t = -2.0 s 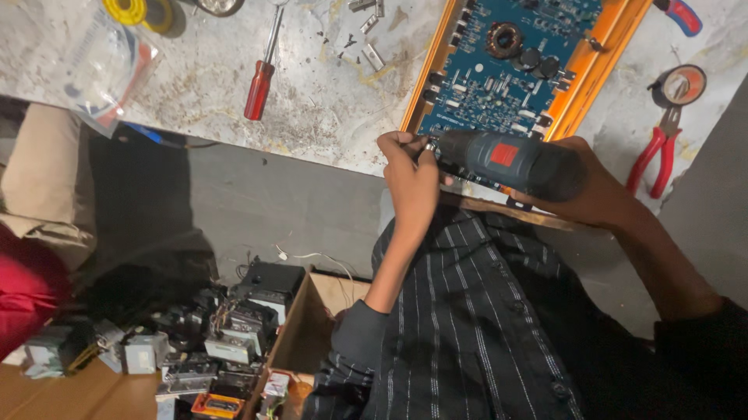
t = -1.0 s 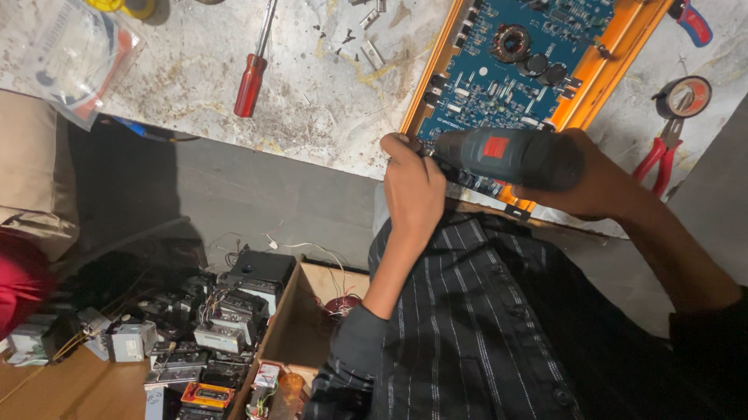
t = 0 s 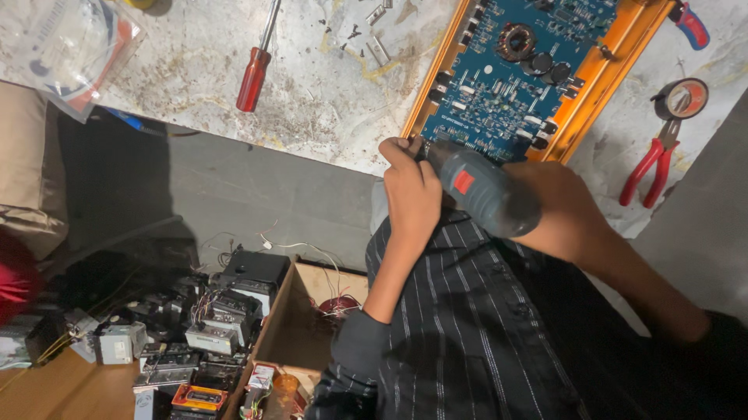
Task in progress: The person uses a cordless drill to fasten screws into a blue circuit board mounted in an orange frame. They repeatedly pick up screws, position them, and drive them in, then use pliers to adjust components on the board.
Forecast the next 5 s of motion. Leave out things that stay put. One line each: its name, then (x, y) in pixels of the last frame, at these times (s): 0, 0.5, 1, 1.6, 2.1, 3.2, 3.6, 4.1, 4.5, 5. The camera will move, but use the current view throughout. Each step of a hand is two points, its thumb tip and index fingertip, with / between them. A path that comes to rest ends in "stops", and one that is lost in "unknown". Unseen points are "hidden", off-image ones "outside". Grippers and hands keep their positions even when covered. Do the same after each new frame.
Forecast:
blue-grey cordless drill: (482, 190) (510, 177) (467, 162) (452, 160) (452, 157) (531, 175) (690, 227) (656, 234) (637, 244) (606, 174)
small silver metal clamp plate: (379, 49) (379, 49) (379, 49) (379, 49) (379, 49) (379, 49) (379, 49) (379, 49) (384, 62) (354, 91)
left hand: (417, 161)/(402, 139) (527, 189)/(494, 150) (550, 183)/(531, 187) (530, 177)/(511, 186) (530, 169)/(513, 174) (405, 120)/(387, 117) (421, 154)/(407, 157) (384, 81)/(371, 90) (394, 69)/(379, 63) (358, 94)/(347, 88)
right hand: (490, 221)/(498, 197) (511, 211)/(505, 182) (548, 179)/(548, 156) (548, 177)/(543, 156) (550, 171)/(550, 145) (522, 224)/(532, 185) (631, 238)/(656, 217) (600, 252)/(618, 229) (585, 257)/(598, 240) (586, 194)/(600, 203)

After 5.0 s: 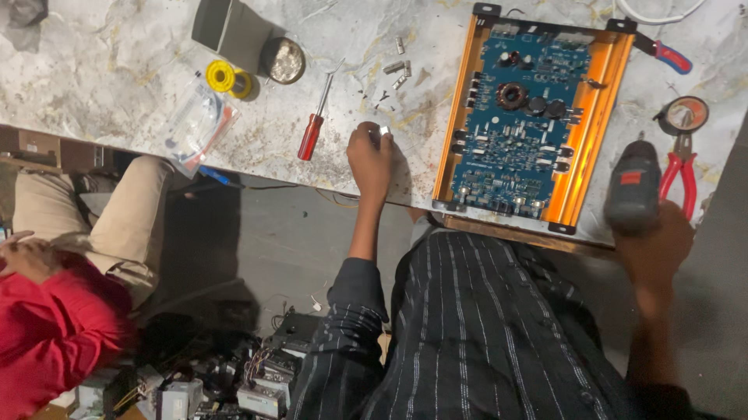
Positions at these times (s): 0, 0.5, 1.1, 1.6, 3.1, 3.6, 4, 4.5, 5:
blue-grey cordless drill: (632, 190) (623, 171) (622, 173) (622, 172) (489, 329) (458, 290) (455, 284) (451, 280) (456, 286)
left hand: (387, 134)/(378, 130) (374, 84)/(367, 81) (380, 70)/(376, 66) (378, 80)/(380, 71) (466, 223)/(481, 200) (464, 217)/(472, 196) (463, 214)/(474, 195) (457, 206)/(475, 193) (458, 204)/(472, 193)
right hand: (616, 211)/(634, 219) (603, 193)/(641, 189) (595, 201)/(636, 193) (596, 201)/(632, 193) (459, 310)/(464, 295) (432, 272)/(431, 257) (430, 269)/(433, 252) (422, 259)/(427, 257) (422, 265)/(429, 261)

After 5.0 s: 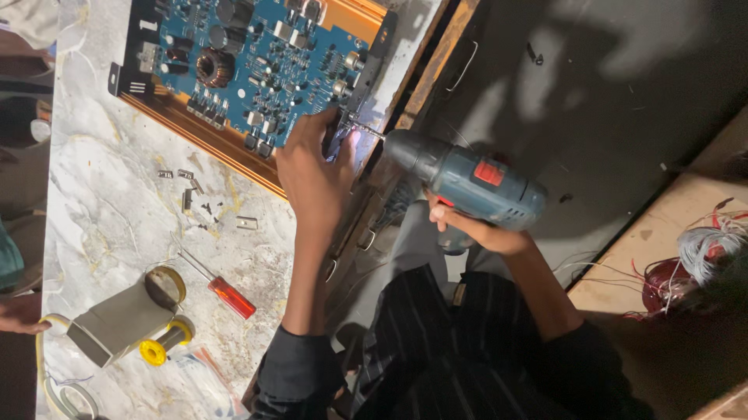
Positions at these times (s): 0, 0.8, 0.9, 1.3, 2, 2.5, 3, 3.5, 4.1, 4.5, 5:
blue-grey cordless drill: (477, 182) (478, 186) (479, 184) (567, 196) outside outside outside outside stops
small silver metal clamp plate: (247, 223) (247, 223) (247, 223) (247, 223) (259, 202) (229, 218) outside (250, 70) (219, 17) outside outside
left hand: (349, 137)/(334, 112) (350, 144)/(359, 118) (350, 146)/(355, 120) (367, 147)/(360, 116) (263, 204)/(250, 201) (241, 215)/(236, 220) outside (269, 63)/(257, 70) (241, 41)/(214, 17) outside outside
right hand: (434, 216)/(431, 203) (437, 216)/(430, 203) (440, 216)/(434, 203) (512, 223)/(501, 227) (535, 40)/(531, 34) outside outside (219, 50)/(197, 54) outside outside outside

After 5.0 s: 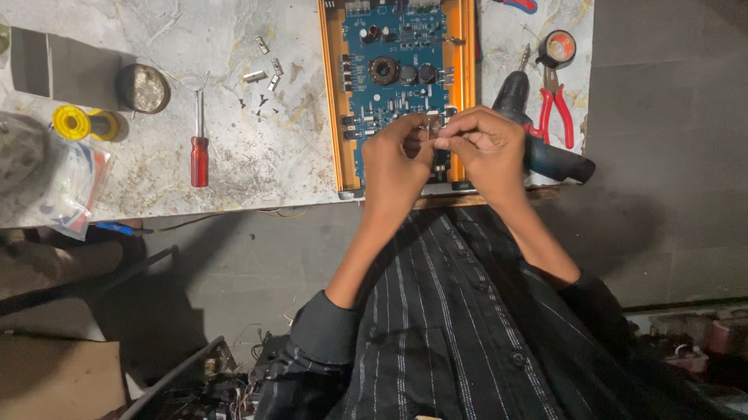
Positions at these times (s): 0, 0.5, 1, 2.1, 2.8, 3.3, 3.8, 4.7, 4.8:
blue-grey cordless drill: (517, 117) (517, 117) (517, 117) (509, 130) (564, 151) (556, 160) (542, 150) stops
small silver metal clamp plate: (434, 127) (439, 127) (453, 133) (454, 115) stops
left hand: (431, 139)/(428, 119) (432, 138)/(431, 118) (440, 152)/(443, 133) (446, 119)/(445, 107) (444, 123)/(445, 111) (447, 123)/(447, 109) (447, 121)/(445, 111) (444, 138)/(448, 115) (444, 142)/(451, 110)
right hand: (444, 138)/(446, 133) (445, 139)/(448, 133) (450, 153)/(463, 126) (519, 179)/(538, 121) (555, 201)/(585, 143) (529, 192)/(526, 182) (518, 184)/(517, 168) stops

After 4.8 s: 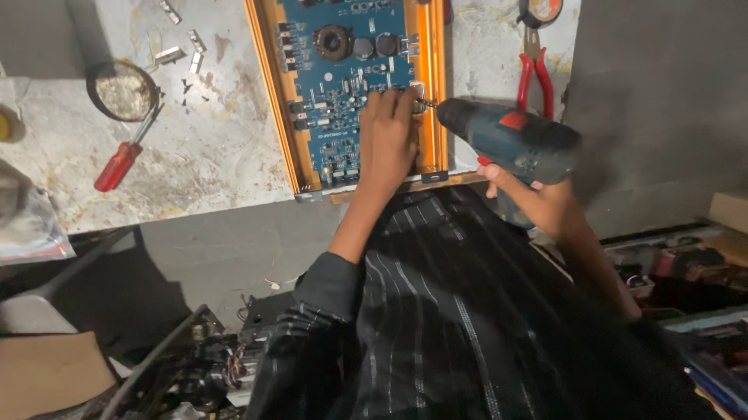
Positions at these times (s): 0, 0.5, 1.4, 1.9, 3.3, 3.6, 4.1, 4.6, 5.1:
blue-grey cordless drill: (514, 136) (525, 129) (536, 114) (534, 113) (538, 111) (531, 113) (527, 109) (515, 103) (522, 80)
left hand: (408, 125)/(414, 89) (423, 112)/(419, 79) (426, 105)/(419, 83) (408, 88)/(408, 83) (425, 95)/(413, 85) (424, 92)/(414, 85) (414, 85)/(412, 86) (412, 89)/(413, 86) (405, 87)/(400, 86)
right hand: (492, 172)/(490, 159) (501, 163)/(497, 146) (517, 141)/(512, 128) (520, 135)/(517, 128) (530, 135)/(526, 132) (518, 136)/(515, 127) (512, 135)/(516, 127) (489, 143)/(502, 116) (508, 133)/(505, 112)

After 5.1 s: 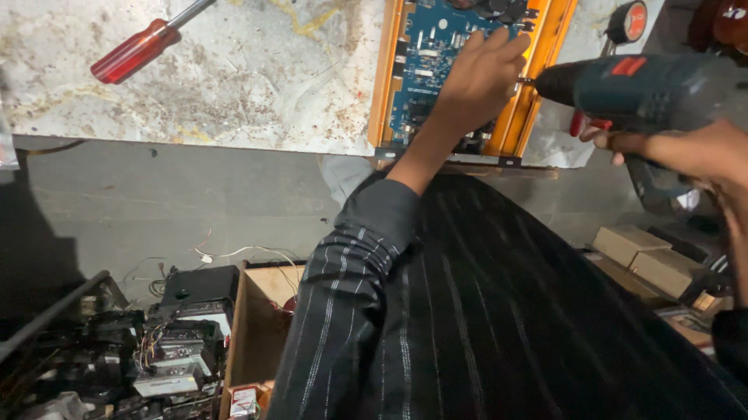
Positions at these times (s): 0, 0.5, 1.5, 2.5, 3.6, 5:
blue-grey cordless drill: (637, 91) (638, 84) (628, 90) (622, 96) (691, 151) (587, 124)
small silver metal clamp plate: (518, 82) (518, 79) (516, 79) (517, 80) (503, 80) (499, 76)
left hand: (516, 66)/(515, 64) (511, 79)/(520, 63) (511, 84)/(518, 67) (511, 79)/(515, 69) (509, 98)/(516, 70) (281, 74)/(271, 52)
right hand: (599, 138)/(595, 118) (603, 134)/(601, 118) (602, 135)/(605, 126) (600, 133)/(588, 112) (640, 190)/(646, 160) (552, 137)/(570, 127)

